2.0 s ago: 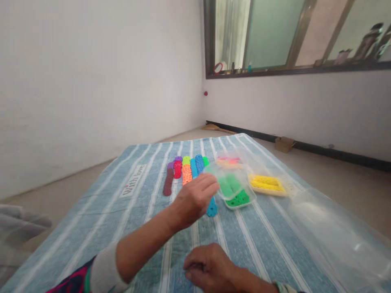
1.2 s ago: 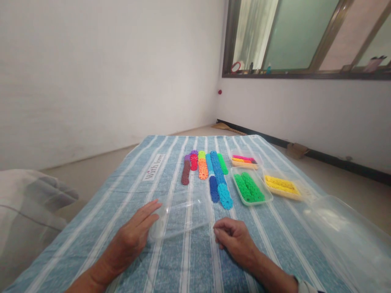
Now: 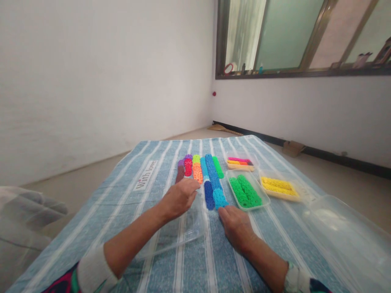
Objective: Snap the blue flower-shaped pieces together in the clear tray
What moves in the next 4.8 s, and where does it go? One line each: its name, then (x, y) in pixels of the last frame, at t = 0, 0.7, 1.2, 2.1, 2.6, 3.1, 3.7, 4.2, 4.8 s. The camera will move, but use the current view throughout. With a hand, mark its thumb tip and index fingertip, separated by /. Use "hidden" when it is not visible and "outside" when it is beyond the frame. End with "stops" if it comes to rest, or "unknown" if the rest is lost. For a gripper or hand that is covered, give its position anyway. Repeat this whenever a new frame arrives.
left hand: (194, 191)/(201, 189) (202, 175)/(206, 175) (207, 178)/(214, 175) (212, 178)/(214, 174) (217, 178)/(215, 172) (212, 175)/(212, 178) (218, 176)/(213, 173) (220, 178)/(216, 174) (221, 180)/(220, 182)

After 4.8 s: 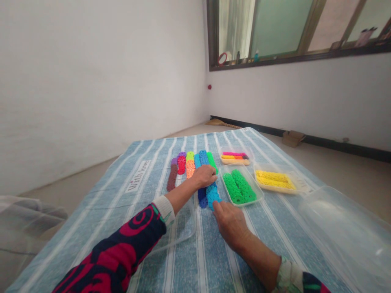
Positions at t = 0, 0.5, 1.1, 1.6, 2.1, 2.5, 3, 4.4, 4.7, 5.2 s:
stack of light and medium blue flower pieces: (213, 192) (212, 192) (212, 193) (214, 196) (214, 201) (214, 202) (215, 203) (214, 208) (196, 208) (156, 247)
left hand: (215, 177)/(214, 179) (213, 176)/(213, 178) (214, 179)/(213, 180) (217, 183)/(217, 183) (219, 187)/(217, 191) (219, 189)/(218, 191) (224, 190)/(220, 187) (216, 195)/(219, 195) (198, 197)/(202, 197) (157, 234)/(160, 240)
right hand: (217, 208)/(215, 211) (218, 208)/(215, 211) (219, 207)/(215, 210) (220, 207)/(216, 207) (219, 206)/(218, 205) (218, 207)/(218, 195) (216, 211)/(219, 203) (216, 212)/(219, 204) (198, 215)/(201, 206) (164, 250)/(167, 234)

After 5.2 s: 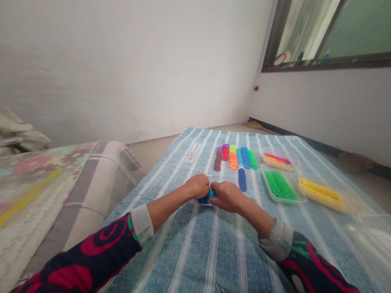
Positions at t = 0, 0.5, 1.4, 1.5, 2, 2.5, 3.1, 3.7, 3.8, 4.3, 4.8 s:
stack of light and medium blue flower pieces: (209, 195) (209, 198) (212, 199) (212, 199) (210, 200) (202, 196) (205, 197) (216, 203) stops
left hand: (207, 189)/(207, 194) (202, 195)/(202, 198) (203, 190)/(204, 195) (202, 190)/(204, 194) (199, 184)/(204, 185) (191, 180)/(196, 178) (194, 181)/(199, 178) (195, 178)/(201, 175) (196, 177)/(201, 174) (197, 182)/(201, 174) (209, 200)/(206, 181)
right hand: (211, 200)/(213, 192) (215, 202)/(213, 199) (226, 193)/(215, 191) (226, 190)/(215, 188) (215, 193)/(209, 190) (193, 201)/(197, 197) (195, 200)/(197, 198) (201, 199)/(200, 203) (203, 199)/(201, 202) (206, 198)/(203, 203) (208, 192)/(199, 190)

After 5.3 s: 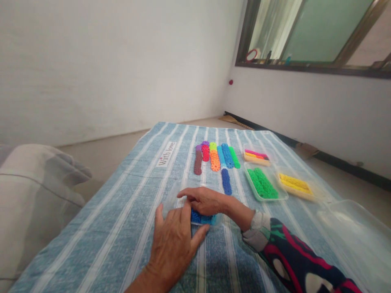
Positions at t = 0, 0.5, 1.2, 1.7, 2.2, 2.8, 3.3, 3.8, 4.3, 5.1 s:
small bunch of blue flower pieces: (230, 164) (230, 164) (229, 161) (229, 161) (230, 160) (230, 160) (231, 159) (196, 182) (184, 203) (188, 204)
left hand: (205, 224)/(193, 204) (196, 219)/(193, 200) (188, 221)/(195, 208) (189, 221)/(197, 208) (190, 221)/(197, 208) (190, 221)/(197, 208) (190, 221)/(197, 208) (192, 220)/(197, 209) (193, 221)/(198, 207) (191, 221)/(192, 213)
right hand: (192, 204)/(176, 200) (195, 200)/(180, 198) (232, 164)/(229, 160) (231, 166)/(229, 160) (231, 165)/(229, 161) (231, 166)/(229, 160) (234, 164)/(231, 162) (198, 184)/(202, 179) (190, 205)/(185, 203) (192, 209)/(183, 214)

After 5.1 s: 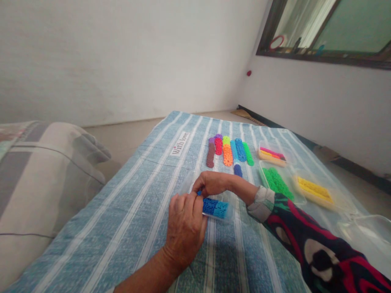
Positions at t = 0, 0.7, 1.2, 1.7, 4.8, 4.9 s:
left hand: (202, 211)/(203, 203) (198, 209)/(198, 196) (194, 208)/(197, 193) (196, 208)/(198, 192) (192, 210)/(197, 198) (192, 210)/(197, 198)
right hand: (203, 199)/(193, 202) (200, 194)/(182, 190) (200, 191)/(185, 188) (201, 191)/(185, 187) (240, 160)/(239, 152) (240, 160)/(239, 152)

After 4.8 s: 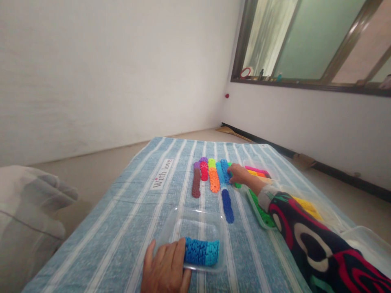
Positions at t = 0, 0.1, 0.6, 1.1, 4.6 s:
right hand: (230, 183)/(229, 174) (230, 183)/(229, 174) (230, 182)/(228, 174) (231, 180)/(229, 176) (185, 234)/(176, 243)

